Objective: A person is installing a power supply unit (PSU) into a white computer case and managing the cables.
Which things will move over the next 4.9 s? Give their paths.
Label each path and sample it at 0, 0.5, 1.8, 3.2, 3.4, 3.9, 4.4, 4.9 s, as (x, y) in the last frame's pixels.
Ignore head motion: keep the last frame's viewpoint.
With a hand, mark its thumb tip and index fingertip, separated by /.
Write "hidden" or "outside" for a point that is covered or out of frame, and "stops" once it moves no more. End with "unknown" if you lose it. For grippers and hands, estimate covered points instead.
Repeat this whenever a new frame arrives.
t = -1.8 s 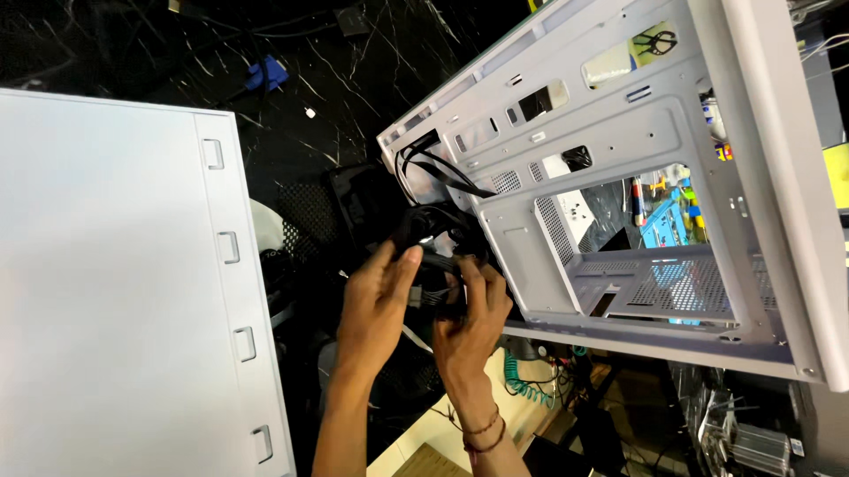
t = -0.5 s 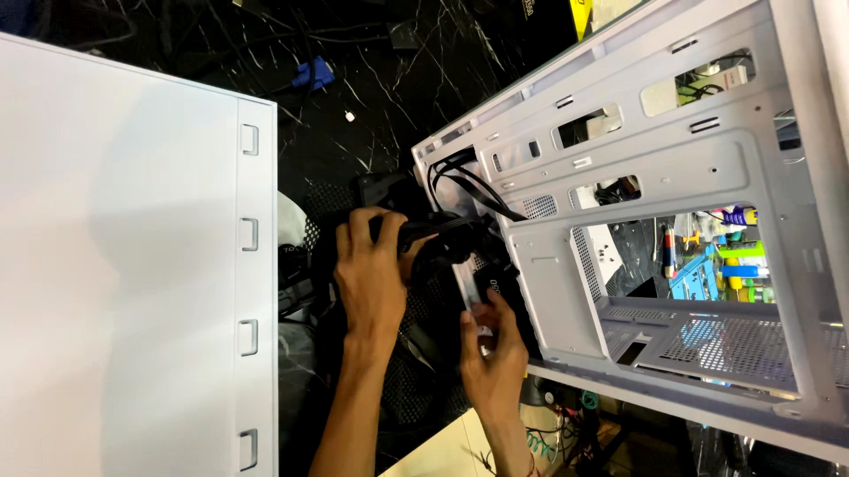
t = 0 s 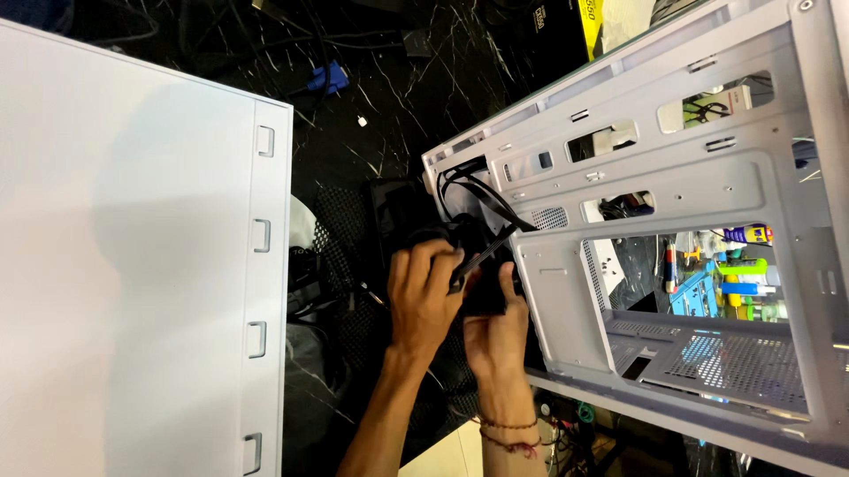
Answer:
black power supply unit: (496, 298) (495, 296) (507, 298) (506, 294) (519, 297) (523, 301) (527, 319) (509, 315)
bundle of black power cables: (444, 245) (441, 242) (468, 232) (457, 220) (463, 224) (454, 229) (452, 227) (436, 234)
left hand: (472, 253)/(459, 257) (447, 255)/(440, 253) (475, 294)/(476, 218) (458, 242)/(449, 193) (460, 285)/(450, 194) (475, 259)/(447, 199) (460, 267)/(437, 204) (430, 320)/(424, 245)
right hand: (508, 259)/(483, 256) (506, 256)/(483, 248) (508, 271)/(481, 268) (492, 250)/(476, 260) (496, 244)/(477, 252) (481, 241)/(487, 243) (504, 247)/(484, 239) (430, 241)/(435, 237)

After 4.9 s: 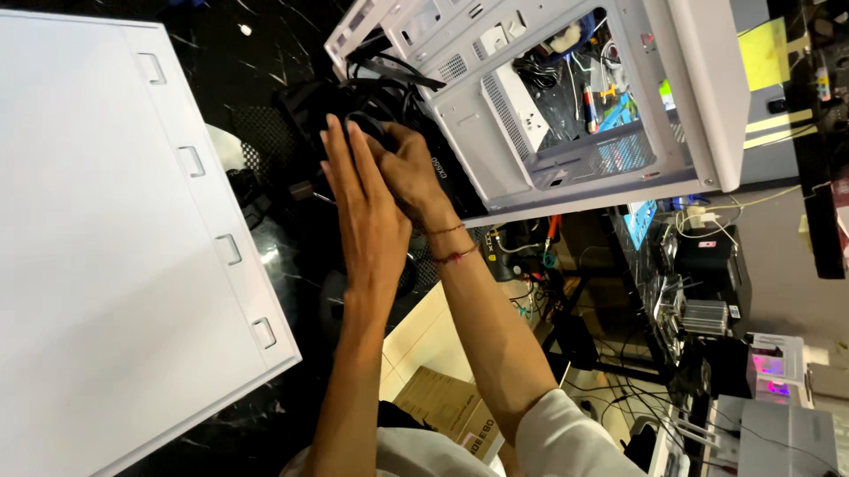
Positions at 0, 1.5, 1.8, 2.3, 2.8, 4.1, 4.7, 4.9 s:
bundle of black power cables: (361, 122) (380, 91) (376, 88) (369, 96) (379, 91) (363, 116) (361, 124) (369, 122)
left hand: (380, 198)/(349, 127) (388, 142)/(364, 81) (417, 116)/(397, 66) (416, 111)/(395, 71) (429, 100)/(413, 66) (368, 190)/(352, 165) (341, 155)/(342, 149) (376, 162)/(365, 174)
right hand: (359, 133)/(364, 130) (386, 128)/(409, 95) (434, 169)/(444, 137) (464, 102)/(482, 74) (481, 87)/(486, 93) (484, 97)/(492, 91) stops

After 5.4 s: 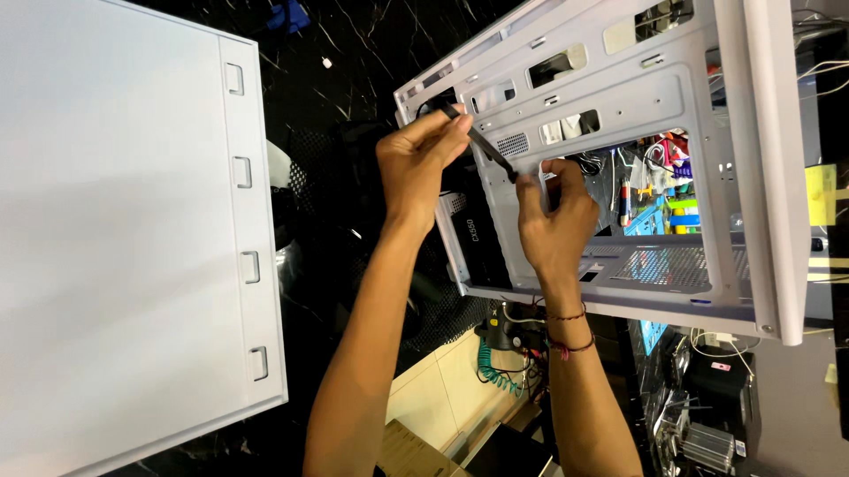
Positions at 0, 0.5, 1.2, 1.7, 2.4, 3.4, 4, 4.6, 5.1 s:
bundle of black power cables: (435, 148) (439, 146) (406, 189) (406, 190) (427, 157) (441, 147) (439, 157) (441, 138) (440, 159)
left hand: (475, 122)/(463, 106) (462, 133)/(451, 118) (381, 311)/(376, 246) (400, 282)/(391, 277) (426, 164)/(418, 171) (476, 184)/(485, 180) (472, 208)/(476, 166) (482, 178)/(481, 161) (450, 231)/(466, 168)
right hand: (526, 179)/(540, 172) (524, 180)/(542, 173) (523, 184)/(541, 175) (522, 187)/(541, 174) (519, 183)/(541, 170) (515, 190)/(541, 175) stops

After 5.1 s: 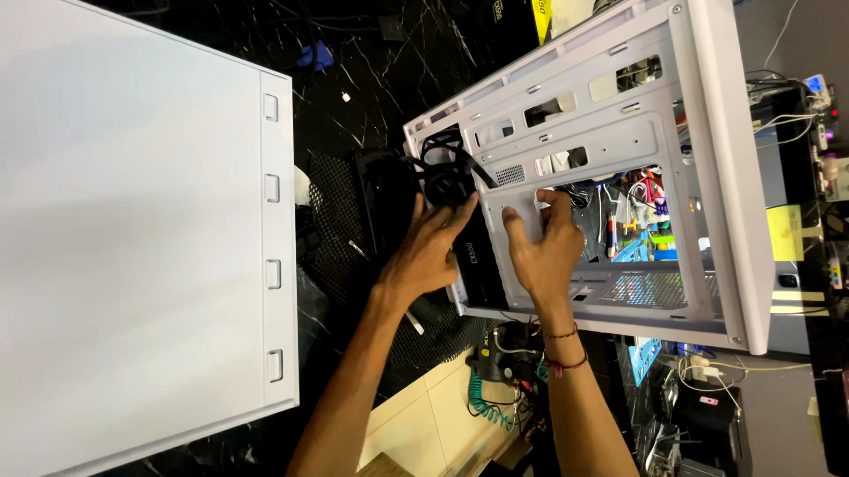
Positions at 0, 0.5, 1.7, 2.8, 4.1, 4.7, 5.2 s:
left hand: (452, 248)/(468, 191) (447, 238)/(449, 230) (467, 223)/(475, 227) (482, 241)/(487, 227) (442, 194)/(421, 175) (431, 194)/(422, 204) (456, 274)/(475, 239)

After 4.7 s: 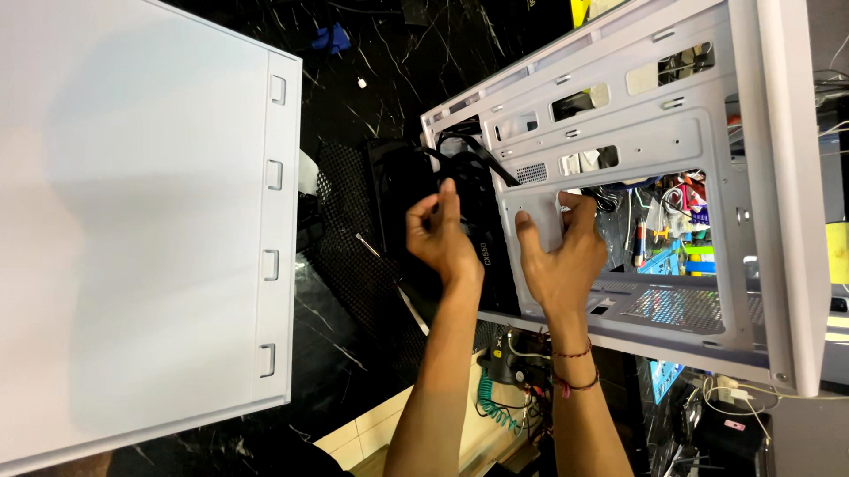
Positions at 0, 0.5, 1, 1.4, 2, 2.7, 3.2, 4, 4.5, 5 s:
bundle of black power cables: (462, 183) (460, 189) (459, 187) (460, 181) (462, 182) (462, 176) (461, 182) (459, 183) (463, 168) (472, 161)
left hand: (446, 189)/(436, 200) (467, 275)/(490, 240) (474, 240)/(482, 225) (476, 218)/(476, 217) (474, 246)/(497, 211) (462, 229)/(479, 223) (495, 216)/(496, 222) (478, 247)/(489, 207) (464, 185)/(424, 148) (479, 161)/(469, 121)

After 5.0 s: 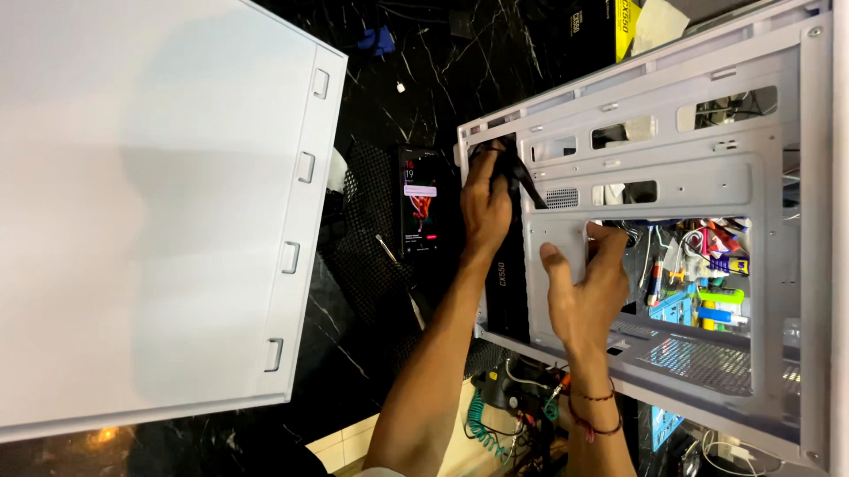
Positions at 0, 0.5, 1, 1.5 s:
bundle of black power cables: (501, 179) (496, 193) (494, 197) (496, 200)
left hand: (509, 179)/(504, 138) (501, 249)/(490, 220) (475, 249)/(483, 224) (479, 257)/(484, 256)

